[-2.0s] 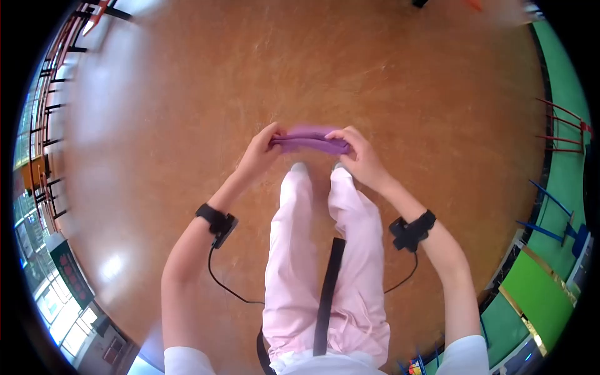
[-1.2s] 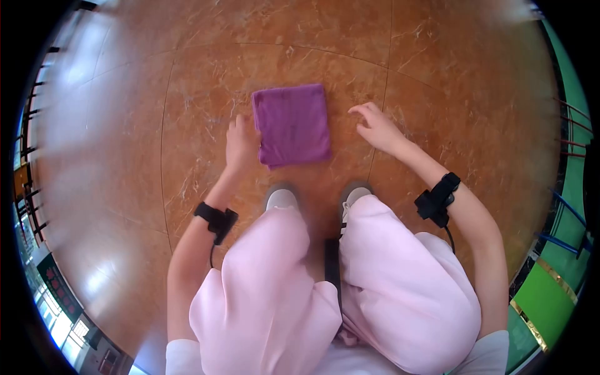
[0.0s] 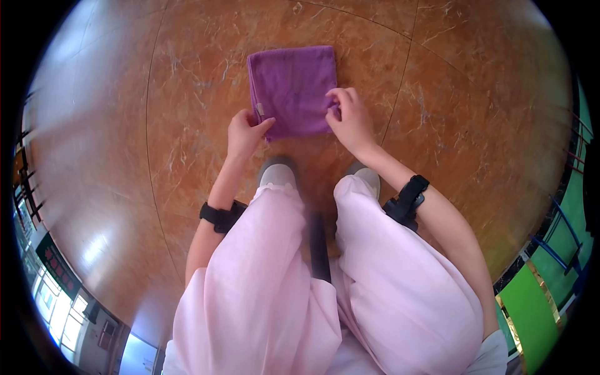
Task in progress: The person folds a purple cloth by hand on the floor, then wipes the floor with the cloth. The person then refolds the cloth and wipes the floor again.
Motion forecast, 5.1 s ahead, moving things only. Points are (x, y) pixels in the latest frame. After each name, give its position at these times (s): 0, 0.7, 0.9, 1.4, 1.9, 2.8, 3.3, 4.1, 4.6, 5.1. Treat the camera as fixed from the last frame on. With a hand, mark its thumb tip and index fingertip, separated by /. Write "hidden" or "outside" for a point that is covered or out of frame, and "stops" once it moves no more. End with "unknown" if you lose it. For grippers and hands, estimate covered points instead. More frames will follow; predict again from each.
purple cloth: (293, 92) (295, 95) (295, 95) (290, 91) (300, 97) (299, 86) (300, 88) (307, 88) stops
left hand: (270, 115)/(261, 120) (279, 129)/(271, 138) (280, 123)/(281, 133) (276, 97)/(286, 106) (260, 78)/(269, 59) (220, 85)/(226, 64) (265, 114)/(262, 105) (265, 75)/(263, 74) (250, 60)/(248, 52) (256, 58)/(255, 50)
right hand: (327, 111)/(331, 91) (336, 124)/(331, 118) (339, 120)/(336, 113) (302, 111)/(295, 92) (330, 89)/(322, 76) (404, 35)/(395, 25) (316, 120)/(315, 109) (341, 56)/(346, 53) (342, 48)/(345, 45) (338, 50)/(341, 45)

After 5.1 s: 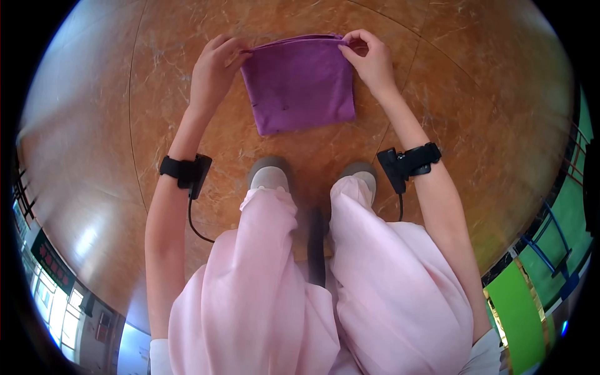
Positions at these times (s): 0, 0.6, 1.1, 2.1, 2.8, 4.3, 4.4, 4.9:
left hand: (247, 51)/(245, 42) (245, 63)/(243, 56) (254, 58)/(253, 48) (242, 51)/(239, 47) (239, 53)/(234, 49) (266, 119)/(264, 115) (273, 121)/(271, 118) (260, 112)/(257, 105)
right hand: (340, 45)/(344, 39) (341, 31)/(336, 27) (331, 32)/(330, 27) (327, 65)/(324, 54) (323, 29)/(324, 23) (306, 35)/(317, 34) (308, 37)/(317, 36) (328, 33)/(330, 31)

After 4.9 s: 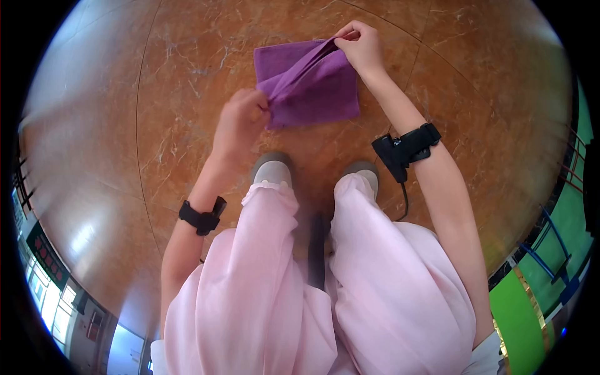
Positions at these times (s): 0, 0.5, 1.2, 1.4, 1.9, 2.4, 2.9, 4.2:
left hand: (266, 109)/(264, 102) (248, 76)/(245, 71) (244, 81)/(241, 77) (245, 78)/(242, 73) (239, 82)/(238, 79) (241, 78)/(238, 73) (245, 75)/(246, 67) unknown
right hand: (334, 38)/(337, 36) (323, 49)/(327, 37) (320, 54)/(324, 47) (322, 51)/(322, 45) (326, 49)/(326, 44) (325, 45)/(322, 41) (322, 35)/(318, 29) unknown

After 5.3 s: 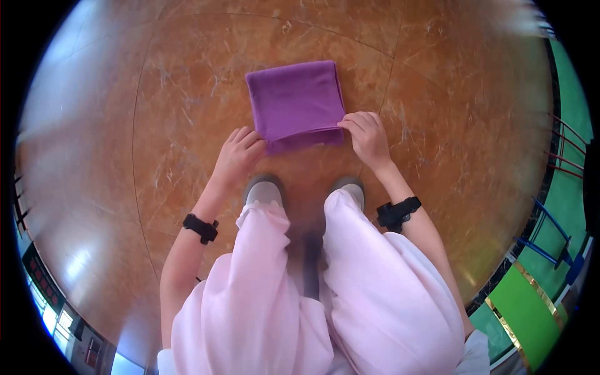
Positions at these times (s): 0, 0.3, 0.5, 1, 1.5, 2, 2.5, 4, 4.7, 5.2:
purple cloth: (296, 104) (297, 110) (297, 111) (297, 111) (296, 112) (298, 112) (298, 113) (296, 118) stops
left hand: (264, 149)/(264, 142) (262, 164)/(264, 158) (269, 159)/(268, 151) (272, 116)/(256, 115) (265, 111)/(255, 108) (262, 112)/(248, 107) (262, 85)/(261, 68) (264, 118)/(266, 105) (259, 100)/(264, 80) (255, 101)/(263, 83)
right hand: (352, 127)/(343, 122) (346, 143)/(339, 139) (343, 131)/(342, 128) (325, 104)/(342, 97) (322, 103)/(339, 97) (337, 101)/(343, 96) (320, 74)/(326, 62) (333, 120)/(341, 117) (322, 116)/(333, 104) (322, 88)/(329, 80)

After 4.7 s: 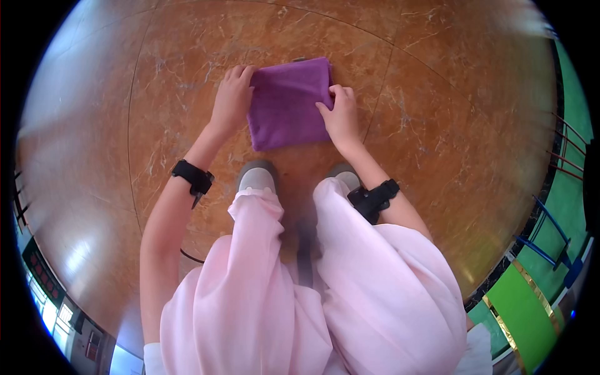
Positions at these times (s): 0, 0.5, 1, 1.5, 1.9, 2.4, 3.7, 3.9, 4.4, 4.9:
left hand: (253, 85)/(258, 64) (249, 85)/(257, 68) (257, 77)/(256, 65) (253, 94)/(259, 87) (249, 102)/(254, 97) (294, 94)/(297, 82) (292, 81)/(292, 75) (291, 80)/(292, 75) (269, 109)/(269, 99) (238, 87)/(236, 79)
right hand: (317, 101)/(329, 89) (318, 73)/(326, 65) (321, 61)/(329, 55) (328, 77)/(332, 70) (330, 86)/(329, 75) (314, 97)/(309, 85) (304, 99)/(307, 92) (302, 95)/(307, 86) (317, 82)/(328, 75) (334, 76)/(342, 69)

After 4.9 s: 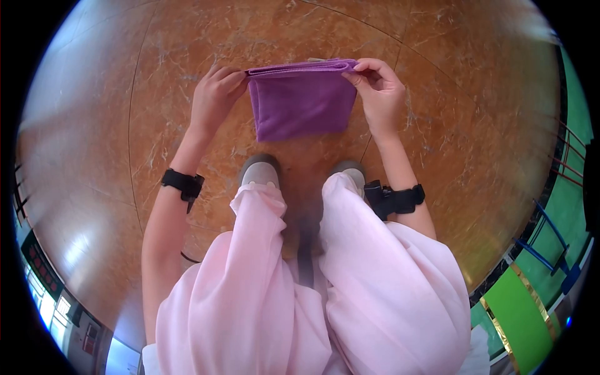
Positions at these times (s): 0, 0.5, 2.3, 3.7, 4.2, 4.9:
purple cloth: (301, 98) (305, 91) (305, 94) (297, 92) (300, 91) outside
left hand: (244, 79)/(242, 71) (251, 77)/(253, 66) (259, 93)/(272, 84) (239, 80)/(244, 68) (233, 78)/(229, 65) unknown
right hand: (343, 71)/(352, 65) (356, 64)/(365, 57) (351, 66)/(361, 62) (356, 76)/(363, 70) (378, 70)/(370, 59) unknown

